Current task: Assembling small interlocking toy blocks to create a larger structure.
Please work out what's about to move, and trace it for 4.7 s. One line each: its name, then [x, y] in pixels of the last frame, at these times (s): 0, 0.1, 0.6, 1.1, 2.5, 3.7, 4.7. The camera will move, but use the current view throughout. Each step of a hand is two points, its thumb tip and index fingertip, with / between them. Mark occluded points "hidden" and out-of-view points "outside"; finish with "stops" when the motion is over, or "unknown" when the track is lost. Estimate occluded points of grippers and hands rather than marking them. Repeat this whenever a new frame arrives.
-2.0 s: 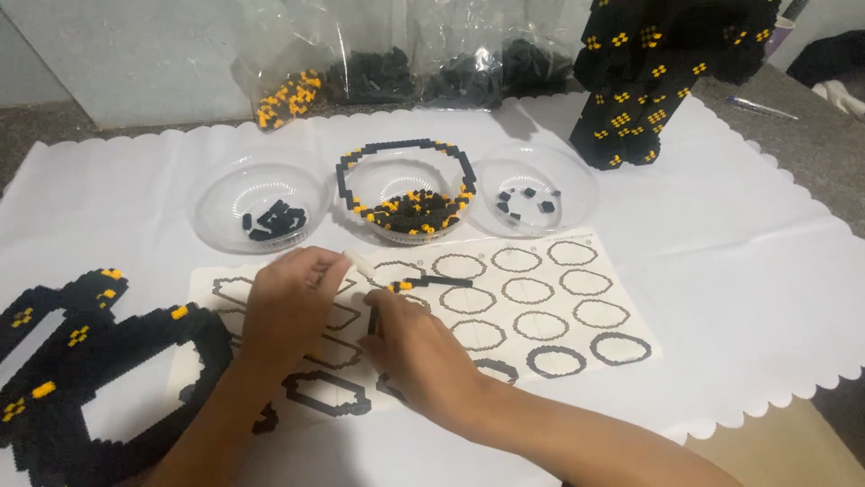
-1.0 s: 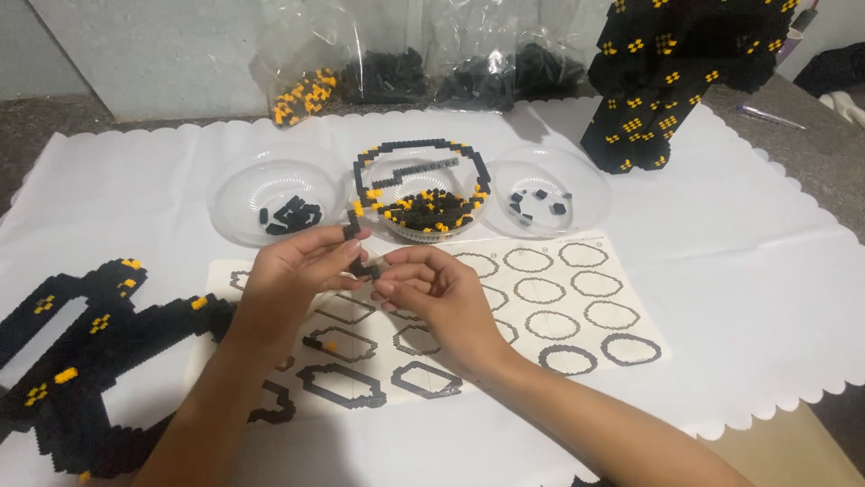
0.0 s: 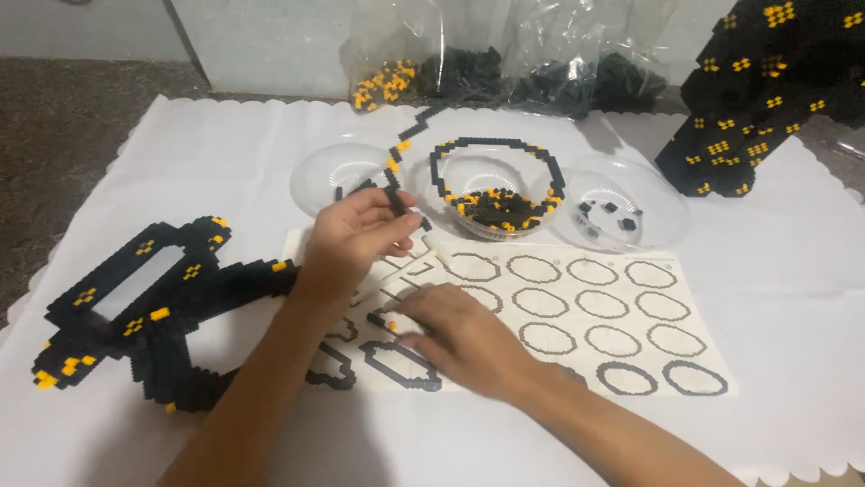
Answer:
long black and yellow block strip: [397, 154] [400, 154] [415, 165] [413, 167] [418, 178] [434, 187] [436, 186]
small white toy hammer: [420, 257] [421, 257] [427, 260] [435, 267] hidden hidden hidden
short black and yellow block piece: [389, 325] [389, 324] [390, 328] hidden [452, 260] stops
left hand: [419, 219]/[412, 206] [418, 222]/[422, 208] [431, 230]/[432, 218] [437, 231]/[431, 222] [452, 249]/[444, 240] stops
right hand: [395, 337]/[392, 312] [394, 347]/[387, 321] [403, 341]/[385, 339] [414, 321]/[407, 318] [459, 272]/[450, 255] [459, 273]/[468, 250] [459, 274]/[468, 250]

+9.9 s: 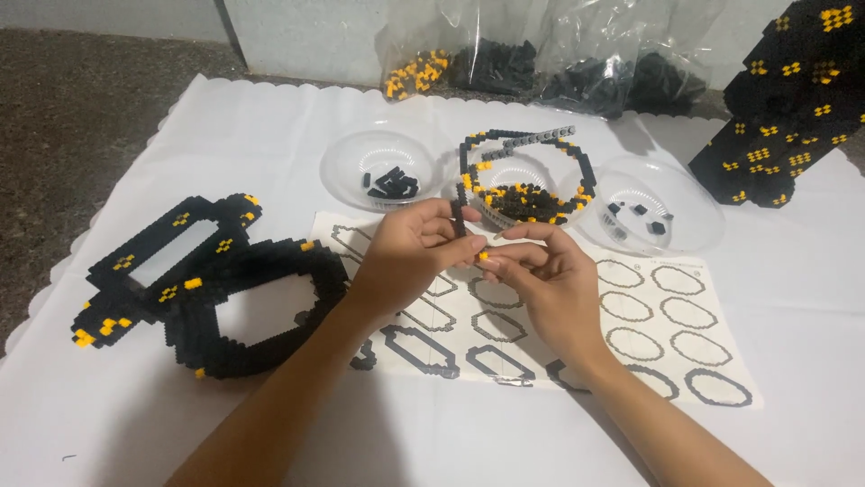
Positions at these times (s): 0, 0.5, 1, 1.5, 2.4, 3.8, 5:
long black and yellow block strip: [472, 173] [471, 173] [471, 173] [472, 174] [486, 264] [472, 279] [482, 281]
small white toy hammer: hidden hidden hidden [476, 242] [456, 247] [488, 259] [480, 267]
short black and yellow block piece: [484, 254] [483, 254] [482, 254] [483, 255] hidden hidden [460, 330]
left hand: [478, 242]/[476, 222] [479, 243]/[476, 223] [481, 245]/[476, 225] [482, 246]/[478, 228] [460, 320]/[465, 289] [471, 263]/[462, 280] [468, 260]/[452, 274]
right hand: [489, 264]/[502, 238] [489, 267]/[502, 237] [488, 266]/[501, 237] [486, 267]/[500, 236] [491, 276]/[493, 252] [489, 282]/[481, 271] [504, 284]/[489, 258]

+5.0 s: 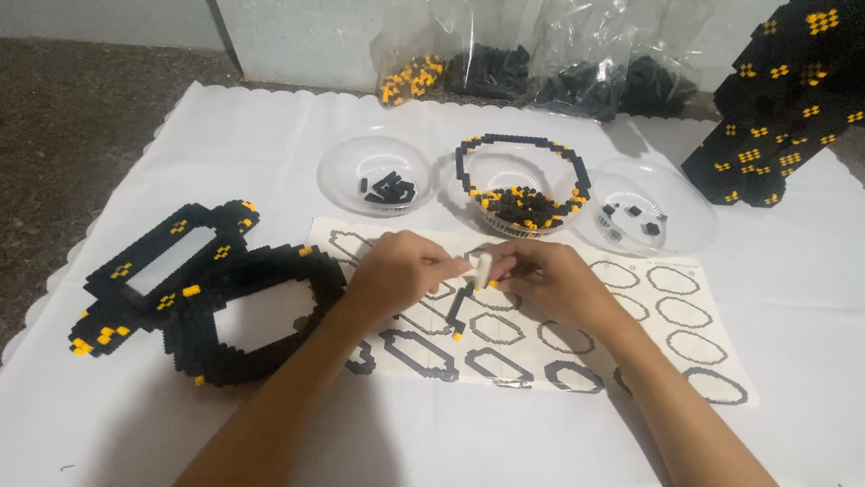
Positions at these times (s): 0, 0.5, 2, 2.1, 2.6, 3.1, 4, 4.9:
long black and yellow block strip: [478, 284] [472, 286] [460, 294] [461, 292] [470, 287] [468, 287] [429, 181] [441, 199]
small white toy hammer: [476, 271] [485, 261] [482, 247] [473, 237] [461, 285] [457, 301] [441, 268] [453, 262]
short black and yellow block piece: [457, 334] [456, 341] [456, 360] [460, 356] [465, 349] [465, 351] [430, 274] [452, 280]
left hand: [464, 264]/[449, 278] [470, 261]/[458, 280] [474, 257]/[464, 266] [457, 235]/[431, 274] [437, 280]/[407, 305] [438, 299]/[422, 308] [413, 213]/[424, 189] [447, 201]/[430, 194]
right hand: [500, 288]/[485, 261] [505, 296]/[485, 257] [514, 290]/[497, 266] [518, 286]/[500, 262] [522, 283]/[506, 260] [521, 282]/[503, 262] [556, 220]/[548, 192] [453, 303]/[444, 291]

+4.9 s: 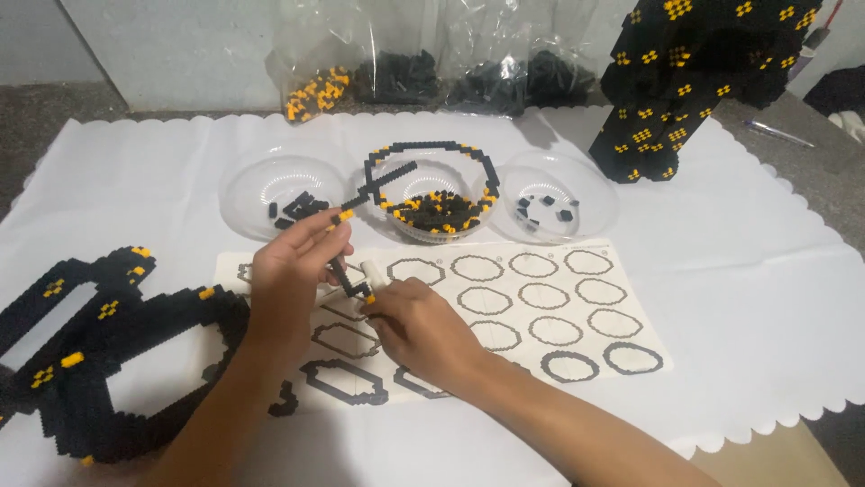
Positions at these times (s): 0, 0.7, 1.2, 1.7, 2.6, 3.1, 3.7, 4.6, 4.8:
long black and yellow block strip: [342, 218] [346, 218] [344, 217] [342, 213] [354, 221] stops
left hand: [345, 220]/[333, 213] [351, 221]/[338, 211] [351, 223]/[339, 210] [347, 221]/[335, 209] [359, 232]/[350, 213] [367, 237]/[357, 216] [376, 238]/[362, 214] [360, 233]/[352, 220] [361, 234]/[353, 218]
right hand: [375, 320]/[365, 309] [370, 306]/[362, 289] [369, 318]/[361, 287] [368, 315]/[353, 296] [371, 307]/[361, 296] [378, 301]/[366, 294] [383, 302]/[372, 298] [391, 313]/[382, 297] [393, 309]/[385, 299]

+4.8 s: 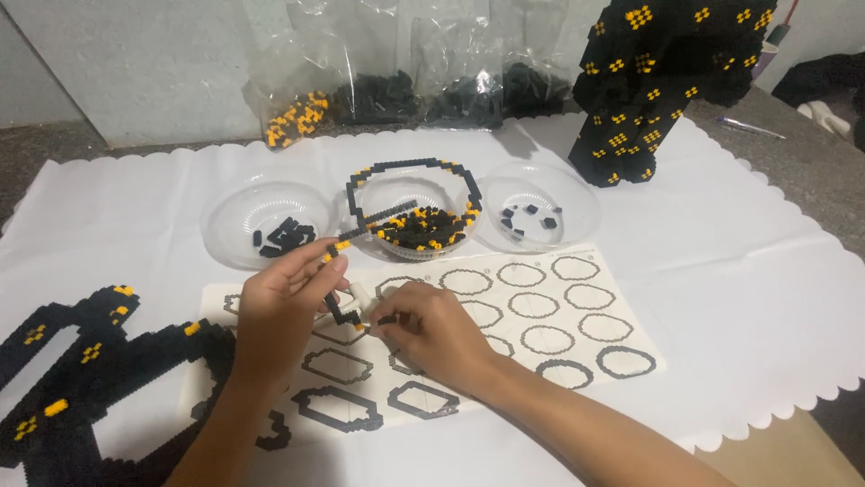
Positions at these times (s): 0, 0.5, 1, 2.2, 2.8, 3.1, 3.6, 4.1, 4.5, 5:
left hand: [343, 257]/[334, 242] [355, 270]/[345, 251] [351, 268]/[341, 246] [331, 251]/[322, 237] [329, 249]/[322, 235] [338, 256]/[326, 236] [343, 259]/[332, 241] [335, 262]/[332, 235] [336, 261]/[327, 236] [354, 271]/[349, 245]
right hand: [381, 330]/[373, 321] [382, 329]/[373, 320] [374, 329]/[365, 318] [407, 245]/[403, 232] [409, 211]/[408, 209] [412, 225]/[409, 215] [409, 227]/[412, 215] [436, 182]/[425, 184] [524, 186]/[526, 186] [531, 187]/[524, 202]

